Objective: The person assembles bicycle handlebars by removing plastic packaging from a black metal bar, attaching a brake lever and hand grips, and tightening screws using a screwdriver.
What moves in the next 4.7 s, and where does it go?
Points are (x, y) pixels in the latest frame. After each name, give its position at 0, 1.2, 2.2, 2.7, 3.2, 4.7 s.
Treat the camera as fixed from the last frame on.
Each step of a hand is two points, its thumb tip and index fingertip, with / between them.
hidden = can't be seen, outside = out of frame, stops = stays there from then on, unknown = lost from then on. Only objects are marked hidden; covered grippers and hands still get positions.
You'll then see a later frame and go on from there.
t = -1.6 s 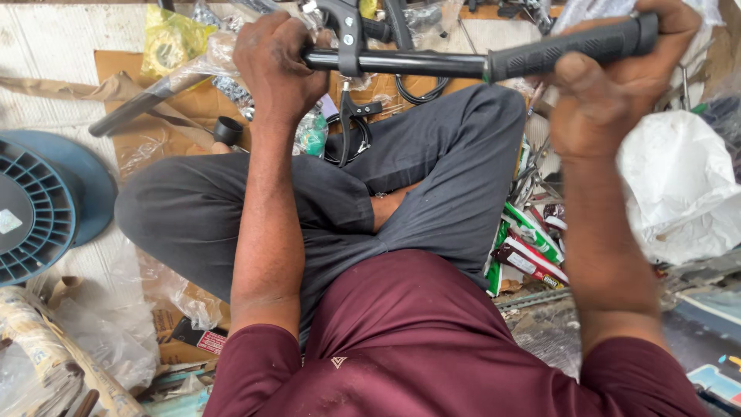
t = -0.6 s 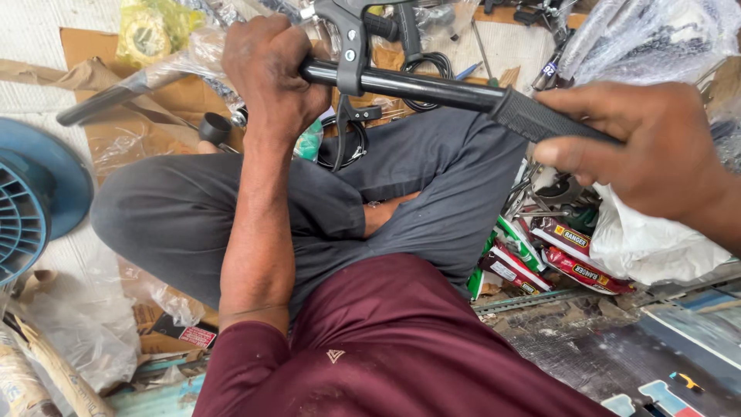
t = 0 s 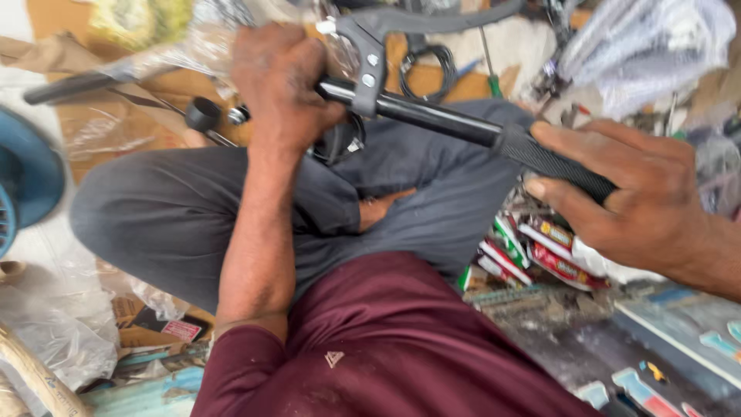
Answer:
black handlebar with wrapped middle: (220, 56) (220, 38) (223, 47) (221, 54) (205, 24) (289, 105)
black rubber hand grip: (562, 168) (570, 134) (543, 120) (566, 86) hidden (518, 51)
left hand: (337, 91)/(312, 77) (345, 65)/(328, 60) (312, 43)/(291, 55) (333, 62)/(317, 57) (273, 5)/(253, 9) (360, 64)/outside
right hand: (539, 192)/(542, 140) (539, 129)/(548, 103) (479, 161)/(522, 113) (512, 111)/(526, 82) (430, 165)/(447, 151) (595, 141)/(602, 132)

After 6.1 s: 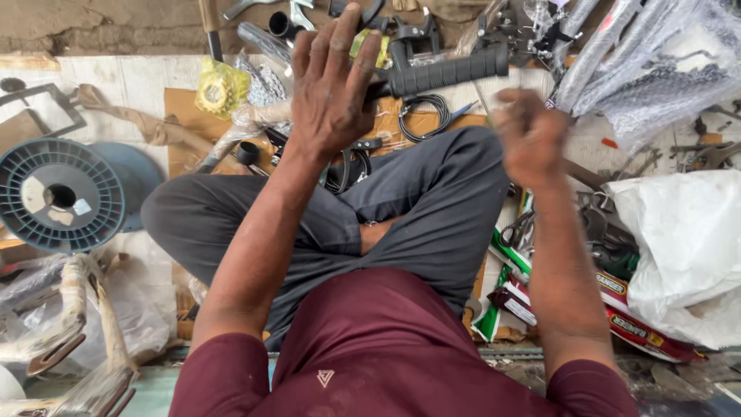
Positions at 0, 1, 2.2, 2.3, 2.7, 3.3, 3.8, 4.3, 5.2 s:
black handlebar with wrapped middle: (278, 114) (241, 85) (242, 95) (251, 101) (253, 104) (244, 113) (245, 110) (236, 112) (239, 111)
black rubber hand grip: (449, 72) (416, 52) (430, 28) (434, 31) (426, 51) (414, 64) (412, 62) (403, 63) (387, 63)
flat metal file: (521, 98) (652, 130) (520, 68) (534, 65) (685, 124) (584, 56) (683, 117) (554, 97) (567, 50)
left hand: (359, 75)/(368, 29) (375, 70)/(360, 50) (473, 53)/(440, 31) (482, 49)/(444, 27) (409, 71)/(394, 52) (389, 77)/(392, 44) (393, 73)/(395, 49) (297, 79)/(265, 42) (290, 88)/(276, 88)
right hand: (499, 114)/(501, 103) (493, 111)/(488, 104) (469, 121)/(471, 114) (475, 119)/(475, 116) (640, 87)/(620, 84) (571, 75)/(561, 80) (549, 85)/(545, 80) (533, 128)/(530, 100) (538, 87)/(539, 75)

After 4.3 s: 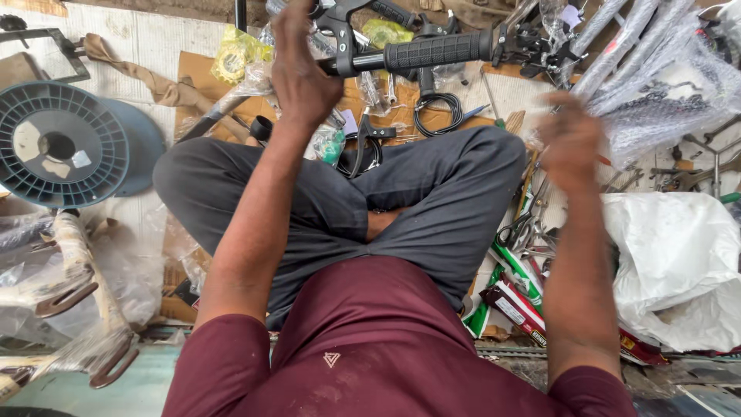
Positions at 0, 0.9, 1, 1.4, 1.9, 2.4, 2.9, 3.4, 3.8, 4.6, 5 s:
black handlebar with wrapped middle: (276, 76) (271, 82) (271, 83) (262, 78) (258, 74) (266, 72) (255, 58) (247, 63) (241, 61) (265, 70) (289, 85)
black rubber hand grip: (440, 51) (418, 55) (420, 61) (415, 54) (395, 41) (414, 47) (410, 70) (408, 44) (394, 29) (412, 53) (431, 65)
flat metal file: (567, 104) (582, 65) (666, 100) (659, 148) (459, 47) (528, 119) (476, 108) (606, 121) (649, 109) (468, 86) (527, 50)
left hand: (337, 54)/(316, 12) (323, 67)/(309, 65) (320, 65)/(308, 66) (321, 60)/(308, 61) (315, 53)/(302, 57) (325, 57)/(310, 56) (328, 57)/(309, 47) (321, 56)/(307, 47) (309, 51)/(298, 52) (330, 63)/(317, 60) (349, 75)/(345, 72)
right hand: (545, 132)/(545, 105) (552, 96)/(553, 85) (551, 96)/(550, 86) (640, 112)/(617, 115) (511, 99)/(500, 102) (471, 145)/(478, 128) (497, 145)/(505, 132) (542, 130)/(539, 126) (563, 116)/(555, 120) (456, 134)/(460, 138) (485, 72)/(479, 49)

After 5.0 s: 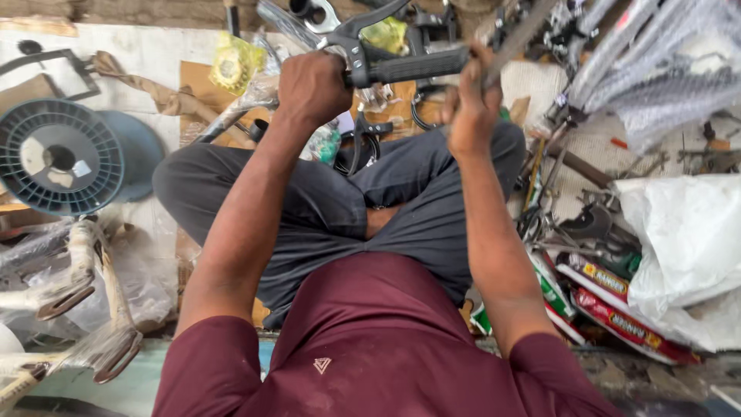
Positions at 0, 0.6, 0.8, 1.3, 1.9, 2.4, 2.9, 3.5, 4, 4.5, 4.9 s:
black handlebar with wrapped middle: (284, 93) (336, 105) (354, 121) (343, 131) (343, 149) (321, 137) (308, 144) (303, 151) (260, 112) (245, 136) (244, 150)
black rubber hand grip: (423, 66) (473, 94) (463, 104) (450, 105) (449, 116) (431, 79) (417, 65) hidden hidden hidden hidden
flat metal file: (515, 44) (512, 85) (437, 107) (440, 125) (423, 129) (364, 156) (397, 130) (428, 113) (555, 181) stops
left hand: (342, 80)/(338, 77) (369, 98)/(351, 88) (383, 120)/(368, 104) (363, 143)/(335, 136) (357, 151)/(330, 137) (317, 154)/(295, 152) (316, 158)/(300, 156) (313, 169)/(308, 163) (241, 97)/(265, 107) (254, 145)/(278, 144) (294, 212)/(300, 201)
right hand: (473, 69)/(468, 47) (494, 113)/(513, 98) (453, 147)/(459, 121) (465, 147)/(460, 135) (443, 161)/(436, 150) (399, 205)/(402, 177) (423, 179)/(431, 154) (459, 160)/(469, 138) (531, 220)/(543, 211) (392, 143)/(389, 124) (376, 135)/(372, 131)

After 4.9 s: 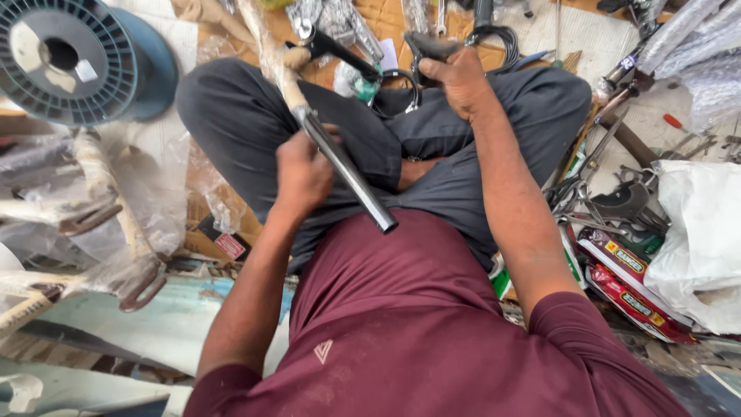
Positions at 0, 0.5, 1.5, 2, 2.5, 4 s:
black handlebar with wrapped middle: (272, 60) (277, 55) (278, 55) (305, 38) (300, 13) outside
black brake lever: (431, 46) (431, 34) (445, 46) (469, 46) (523, 23) (525, 12)
left hand: (327, 142)/(334, 130) (423, 74)/(407, 50) (353, 139)/(336, 117) (418, 55)/(383, 67) (388, 26)/(362, 29) outside
right hand: (423, 61)/(418, 55) (434, 54)/(420, 44) (418, 50)/(424, 52) (443, 49)/(443, 61) (488, 33)/(472, 31) (480, 21)/(485, 12)

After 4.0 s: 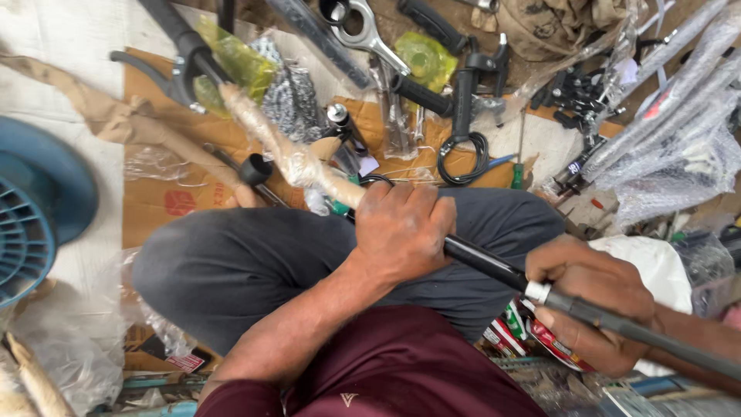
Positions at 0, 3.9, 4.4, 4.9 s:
black handlebar with wrapped middle: (303, 166) hidden hidden (81, 145)
right hand: (548, 303)/(550, 290) (369, 205)/(372, 199) (396, 299)/(400, 287) (498, 157)/(499, 147)

